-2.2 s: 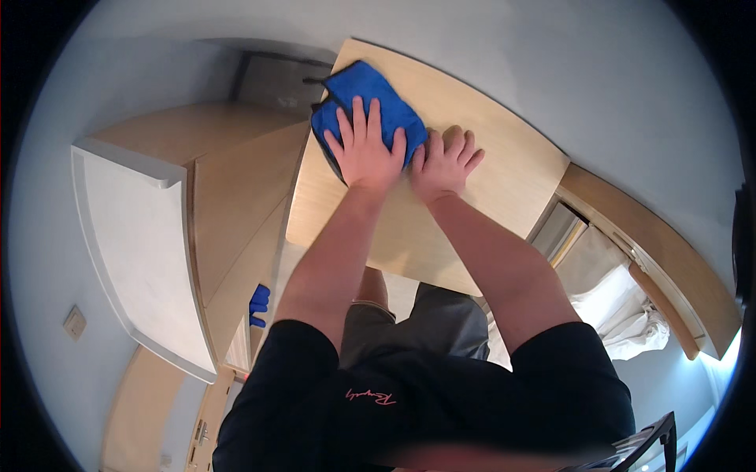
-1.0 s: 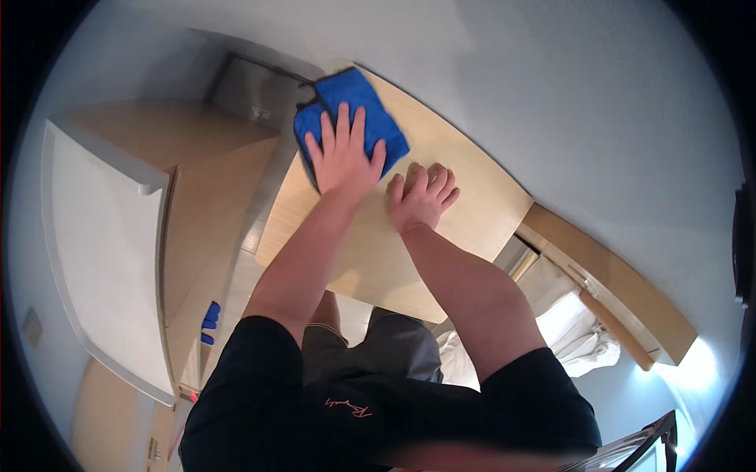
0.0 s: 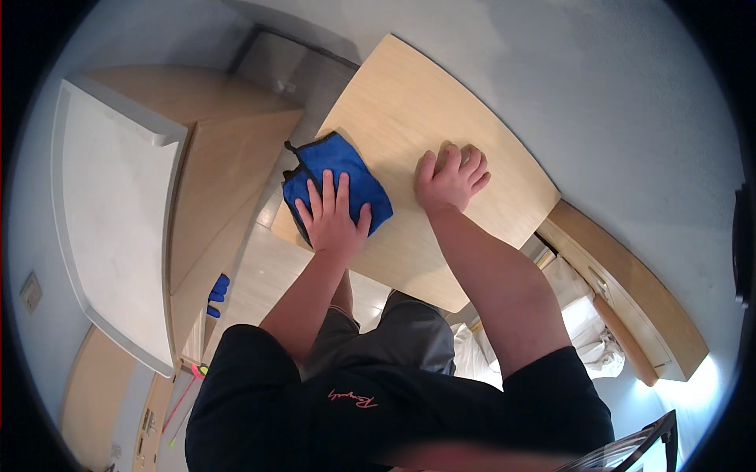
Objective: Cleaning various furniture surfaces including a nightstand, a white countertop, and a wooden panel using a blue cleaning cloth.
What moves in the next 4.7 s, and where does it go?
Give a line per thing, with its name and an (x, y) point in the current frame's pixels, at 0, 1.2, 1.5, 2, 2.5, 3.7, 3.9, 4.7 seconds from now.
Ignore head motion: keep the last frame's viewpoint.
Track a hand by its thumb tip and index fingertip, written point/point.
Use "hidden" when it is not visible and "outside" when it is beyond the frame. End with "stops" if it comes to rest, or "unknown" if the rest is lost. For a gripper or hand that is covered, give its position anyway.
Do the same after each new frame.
blue cleaning cloth: (334, 189) (347, 162) (322, 211) (356, 152) (398, 91) (267, 360) (247, 355) (130, 268)
left hand: (365, 204)/(341, 171) (378, 181)/(351, 148) (354, 221)/(324, 195) unknown
right hand: (429, 157)/(447, 147) (403, 185)/(411, 159) (385, 198)/(402, 170) (378, 205)/(397, 175) (377, 207)/(393, 177) (387, 205)/(392, 193) (267, 319)/(270, 296) (114, 229)/(113, 197)

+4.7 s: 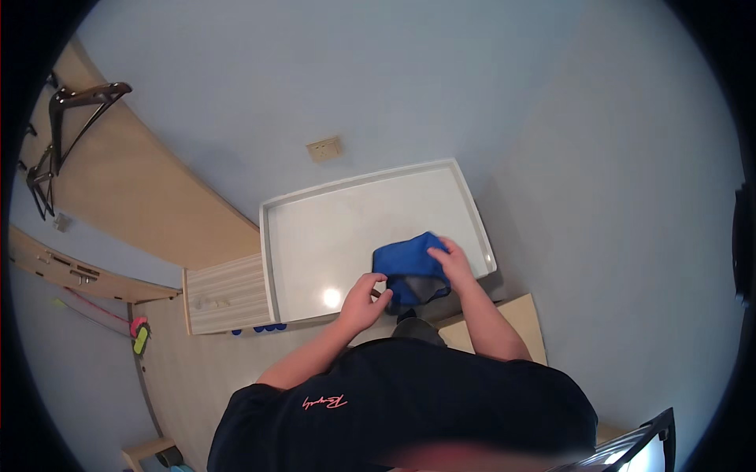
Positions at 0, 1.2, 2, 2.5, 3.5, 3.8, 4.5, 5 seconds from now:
blue cleaning cloth: (412, 268) (441, 217) (440, 238) (434, 221) (434, 219) (446, 262) (433, 218) (442, 258)
left hand: (390, 293)/(383, 278) (414, 242)/(400, 223) (411, 244)/(400, 224) (411, 244)/(400, 223) (411, 243)/(400, 223) (412, 244)/(400, 221) (411, 242)/(400, 221) (408, 242)/(395, 216)
right hand: (430, 251)/(432, 241) (422, 221)/(431, 205) (427, 240)/(442, 217) (422, 221)/(437, 199) (421, 216)/(435, 197) (436, 264)/(448, 240) (422, 216)/(435, 197) (432, 260)/(446, 237)

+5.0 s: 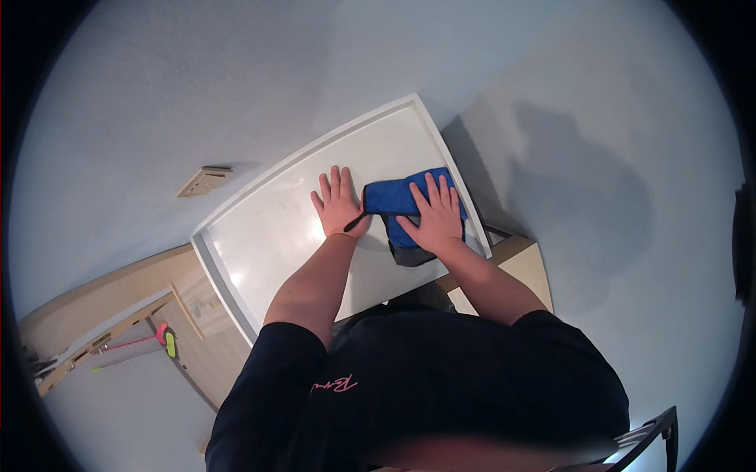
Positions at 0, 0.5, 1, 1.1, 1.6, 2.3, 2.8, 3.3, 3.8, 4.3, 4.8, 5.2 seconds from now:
blue cleaning cloth: (417, 214) (421, 230) (415, 211) (401, 192) (428, 226) (398, 163) (431, 234) (404, 184) (404, 181) (429, 229) (385, 169) (434, 233)
left hand: (369, 198)/(344, 169) (367, 211)/(349, 188) (376, 224)/(358, 200) (376, 224)/(358, 201) (376, 222)/(359, 199) stops
right hand: (404, 219)/(417, 184) (407, 232)/(420, 199) (398, 214)/(413, 179) (385, 192)/(398, 157) (413, 230)/(424, 195) (379, 164)/(393, 132) (416, 237)/(430, 203) (390, 189)/(405, 156) (389, 184)/(404, 150) (415, 233)/(429, 199) (371, 172)/(382, 139) (419, 237)/(433, 203)

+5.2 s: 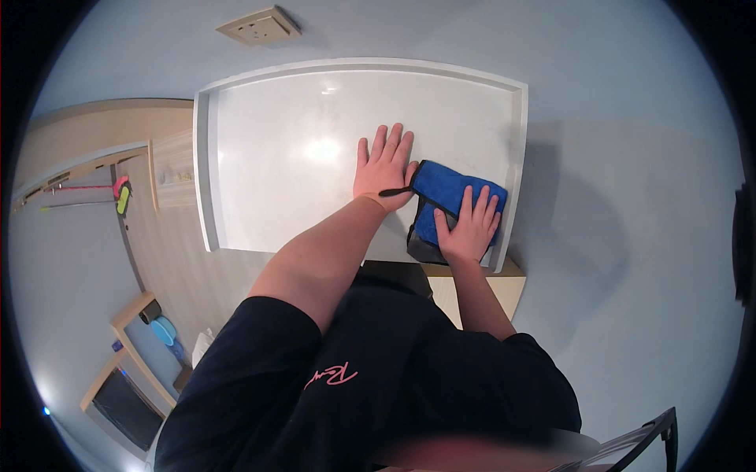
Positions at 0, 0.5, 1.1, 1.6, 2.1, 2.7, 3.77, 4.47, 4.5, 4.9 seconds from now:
blue cleaning cloth: (455, 211) (445, 127) (394, 164) (391, 111) (378, 160) (369, 165) (372, 149) (381, 134) (382, 132) (368, 188)
left hand: (408, 166)/(407, 133) (398, 156)/(398, 132) (393, 177)/(388, 146) (389, 115)/(387, 85) (377, 168)/(378, 135) (374, 171)/(372, 139) (382, 150)/(382, 117) (386, 133)/(385, 100) (387, 130)/(385, 97) (375, 187)/(370, 156)
right hand: (439, 206)/(470, 182) (425, 123)/(459, 99) (400, 173)/(412, 142) (400, 119)/(412, 94) (385, 171)/(400, 144) (378, 167)/(395, 147) (383, 146)/(397, 124) (391, 127)/(402, 104) (392, 124)/(402, 101) (377, 185)/(388, 158)

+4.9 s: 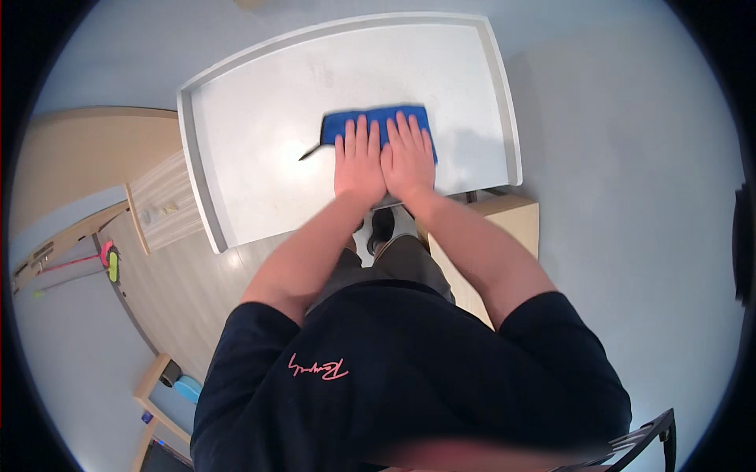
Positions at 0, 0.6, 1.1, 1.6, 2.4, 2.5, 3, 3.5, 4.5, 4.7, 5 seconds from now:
blue cleaning cloth: (379, 152) (373, 111) (369, 83) (352, 111) (311, 130) (311, 123) (309, 92) (311, 104) (306, 87) (307, 92) (321, 154)
right hand: (388, 145)/(392, 118) (380, 102)/(382, 78) (375, 71)/(377, 51) (354, 104)/(358, 78) (313, 132)/(319, 101) (313, 124)/(319, 94) (313, 88)/(316, 62) (314, 96)/(318, 69) (307, 78)/(314, 53) (309, 84)/(315, 58) (322, 149)/(326, 119)

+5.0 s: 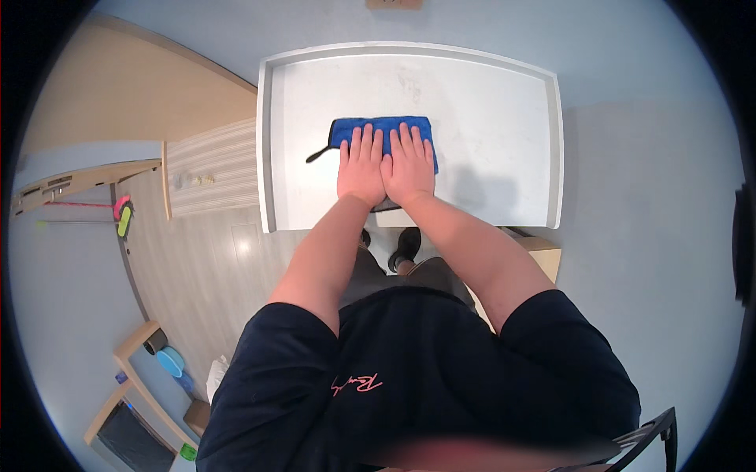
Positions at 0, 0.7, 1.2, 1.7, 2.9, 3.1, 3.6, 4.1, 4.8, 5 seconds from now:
blue cleaning cloth: (384, 160) (383, 125) (384, 153) (381, 184) (358, 108) (357, 152) (364, 165) (354, 106) (376, 172) (382, 182)
left hand: (387, 157)/(377, 129) (387, 123)/(375, 97) (388, 150)/(376, 123) (381, 179)/(370, 151) (359, 105)/(346, 81) (359, 148)/(343, 122) (366, 161)/(352, 134) (355, 104)/(346, 78) (378, 170)/(366, 141) (383, 184)/(372, 154)
right hand: (387, 157)/(395, 130) (388, 121)/(393, 97) (390, 150)/(397, 124) (383, 185)/(389, 153) (360, 105)/(366, 82) (360, 147)/(364, 119) (367, 167)/(371, 137) (357, 103)/(365, 79) (379, 171)/(385, 142) (385, 184)/(392, 154)

